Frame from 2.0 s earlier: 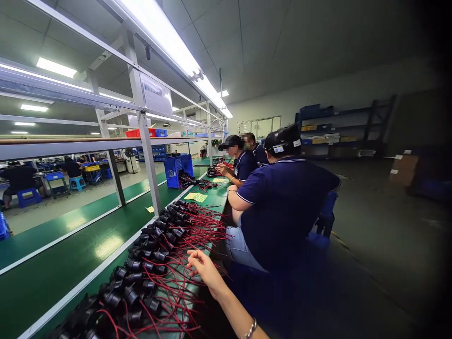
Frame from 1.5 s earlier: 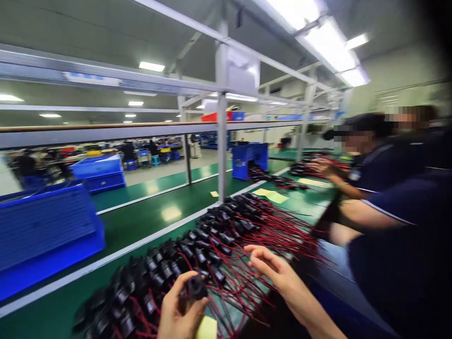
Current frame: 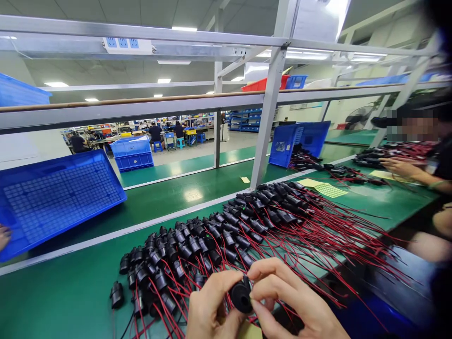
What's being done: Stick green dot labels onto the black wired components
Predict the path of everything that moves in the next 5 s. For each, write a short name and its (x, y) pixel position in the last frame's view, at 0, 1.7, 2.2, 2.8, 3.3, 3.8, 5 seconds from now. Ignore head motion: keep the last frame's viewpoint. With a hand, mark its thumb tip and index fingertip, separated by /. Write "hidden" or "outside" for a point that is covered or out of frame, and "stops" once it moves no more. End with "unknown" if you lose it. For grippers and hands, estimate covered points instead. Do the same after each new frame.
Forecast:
black wired component: (241, 296) (249, 299) (251, 298) (248, 264) hidden hidden hidden
yellow sheet of green dot labels: (249, 331) outside (250, 337) (236, 316) (194, 238) (194, 211) (156, 230)
bundle of black wired components: hidden hidden (423, 126) (423, 126) (423, 126) (209, 166) (166, 189)
left hand: (249, 306)/(246, 282) (252, 310)/(262, 297) (253, 312)/(260, 298) (236, 281)/(237, 271) (218, 193)/(204, 180) (210, 189)/(198, 170) (167, 198)/(168, 196)

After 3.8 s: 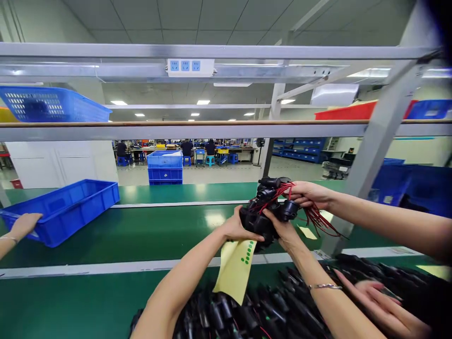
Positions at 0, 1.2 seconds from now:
yellow sheet of green dot labels: (235, 268) (178, 270)
bundle of black wired components: (267, 209) (201, 226)
left hand: (266, 245)/(244, 207) (196, 231)/(197, 227)

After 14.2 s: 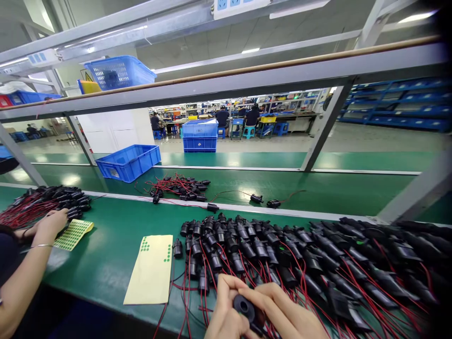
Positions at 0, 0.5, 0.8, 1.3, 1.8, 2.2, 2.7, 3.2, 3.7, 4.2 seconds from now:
yellow sheet of green dot labels: (150, 269) (150, 269) (150, 269) (152, 272) (154, 280) (164, 297) (177, 288) (148, 257) (142, 277) (142, 277)
black wired component: (244, 310) (225, 226) (186, 232) (184, 232) hidden hidden hidden hidden hidden hidden
black wired component: (213, 207) (213, 207) (213, 207) (213, 207) (213, 207) (213, 207) (213, 207) (213, 207) (211, 179) (211, 257)

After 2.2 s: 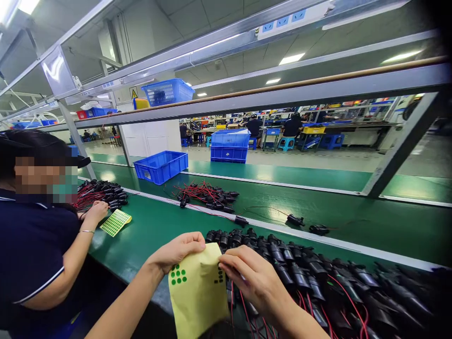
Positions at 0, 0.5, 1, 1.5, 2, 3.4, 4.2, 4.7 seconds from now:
yellow sheet of green dot labels: (198, 291) (207, 289) (174, 255) (168, 273) stops
black wired component: (241, 221) (241, 221) (241, 221) (244, 190) (250, 263) (254, 299) (266, 311) (270, 316)
green dot label: hidden hidden hidden hidden hidden (284, 309) (281, 319) (279, 325)
left hand: (211, 246)/(201, 250) (212, 248)/(201, 254) (188, 235)/(181, 236) (214, 203)/(215, 197) (273, 280)/(258, 261) (288, 308)/(263, 300) (291, 329)/(273, 311) outside/(285, 324)
right hand: (226, 262)/(218, 264) (238, 270)/(239, 280) (260, 218)/(259, 212) (245, 198)/(236, 186) (305, 247)/(297, 238) (282, 296)/(290, 316) (283, 314)/(290, 333) outside/(257, 298)

